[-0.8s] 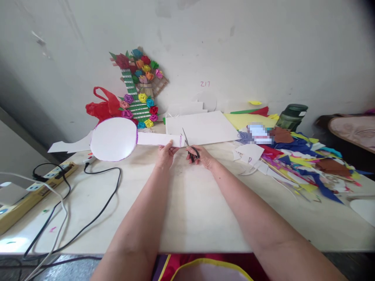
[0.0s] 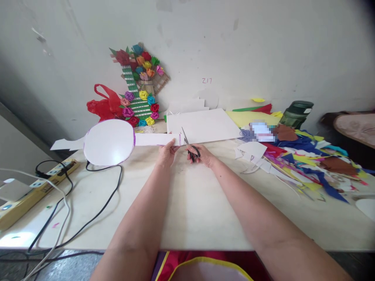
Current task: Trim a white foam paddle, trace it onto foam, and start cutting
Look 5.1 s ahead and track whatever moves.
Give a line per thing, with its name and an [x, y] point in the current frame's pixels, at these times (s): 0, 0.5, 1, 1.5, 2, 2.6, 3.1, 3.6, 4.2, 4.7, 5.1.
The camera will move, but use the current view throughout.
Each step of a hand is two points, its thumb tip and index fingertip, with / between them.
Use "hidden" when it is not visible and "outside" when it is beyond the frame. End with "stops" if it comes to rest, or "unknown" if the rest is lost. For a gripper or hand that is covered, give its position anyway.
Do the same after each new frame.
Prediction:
white foam paddle: [118, 141] [122, 138] [122, 137] [123, 137] [126, 136] [133, 132] [132, 132] [132, 132] [129, 127] [136, 125] [136, 125]
right hand: [188, 146]/[186, 151] [188, 145]/[186, 151] [187, 145]/[186, 152] [188, 146]/[188, 152] [188, 147]/[188, 151] [191, 149]/[189, 153] [190, 150]/[189, 154] [191, 150]/[189, 154] [193, 151]/[193, 155] [193, 151]/[195, 156] [191, 154]/[192, 154]

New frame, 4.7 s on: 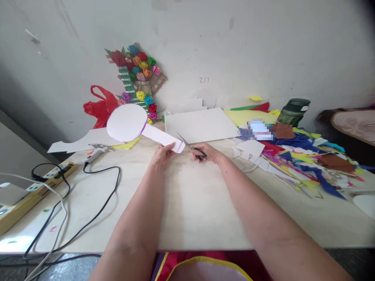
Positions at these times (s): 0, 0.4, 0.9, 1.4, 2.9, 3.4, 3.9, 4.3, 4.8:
white foam paddle: [133, 126] [133, 126] [129, 125] [131, 127] [124, 143] [125, 143] [123, 145] [122, 145] [119, 146]
black-handled scissors: [191, 148] [191, 148] [189, 147] [188, 147] [186, 142] [187, 142] [186, 142] [186, 142] [189, 141]
left hand: [175, 144]/[173, 140] [174, 144]/[172, 140] [173, 144]/[171, 139] [173, 144]/[170, 140] [174, 140]/[171, 133] stops
right hand: [191, 151]/[193, 156] [189, 154]/[190, 154] [189, 156]/[191, 150] [189, 155]/[191, 151] [185, 149]/[189, 146] [185, 148]/[187, 146] [184, 148]/[188, 146] [184, 147]/[189, 145] [187, 145]/[192, 139]

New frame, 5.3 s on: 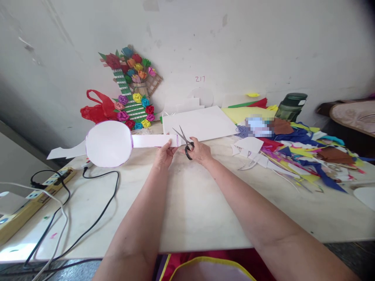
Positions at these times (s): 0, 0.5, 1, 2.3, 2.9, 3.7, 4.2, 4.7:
white foam paddle: [117, 143] [119, 139] [120, 137] [117, 132] [120, 130] [122, 133] [123, 129] [123, 124]
right hand: [184, 150]/[190, 139] [185, 152]/[188, 141] [183, 153]/[186, 143] [188, 151]/[189, 151] [187, 154]/[187, 146] [187, 153]/[186, 145] [189, 151]/[190, 150] [186, 155]/[187, 146]

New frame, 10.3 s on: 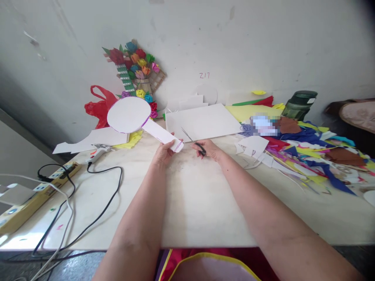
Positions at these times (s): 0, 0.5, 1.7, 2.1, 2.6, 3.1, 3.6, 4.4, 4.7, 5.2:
white foam paddle: [135, 119] [140, 116] [151, 107] [153, 104] [150, 109] [125, 127] [124, 131] [126, 138] stops
black-handled scissors: [194, 144] [192, 139] [191, 137] [195, 137] [190, 138] [192, 137] [188, 142] stops
right hand: [191, 146]/[193, 149] [185, 145]/[188, 141] [184, 145]/[187, 139] [189, 142]/[191, 139] [183, 144]/[186, 140] [188, 141]/[190, 138] [189, 150]/[190, 147] [187, 149]/[191, 142] stops

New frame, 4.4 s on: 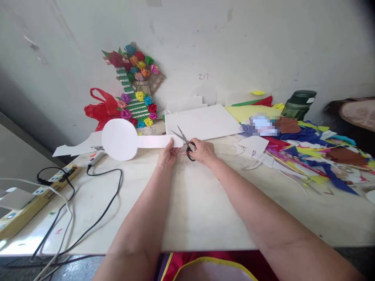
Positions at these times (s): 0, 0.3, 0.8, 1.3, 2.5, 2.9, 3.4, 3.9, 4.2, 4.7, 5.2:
white foam paddle: [126, 140] [126, 140] [127, 140] [126, 140] [125, 131] [125, 129] [127, 127] [127, 127] [126, 128] [127, 129] [128, 124]

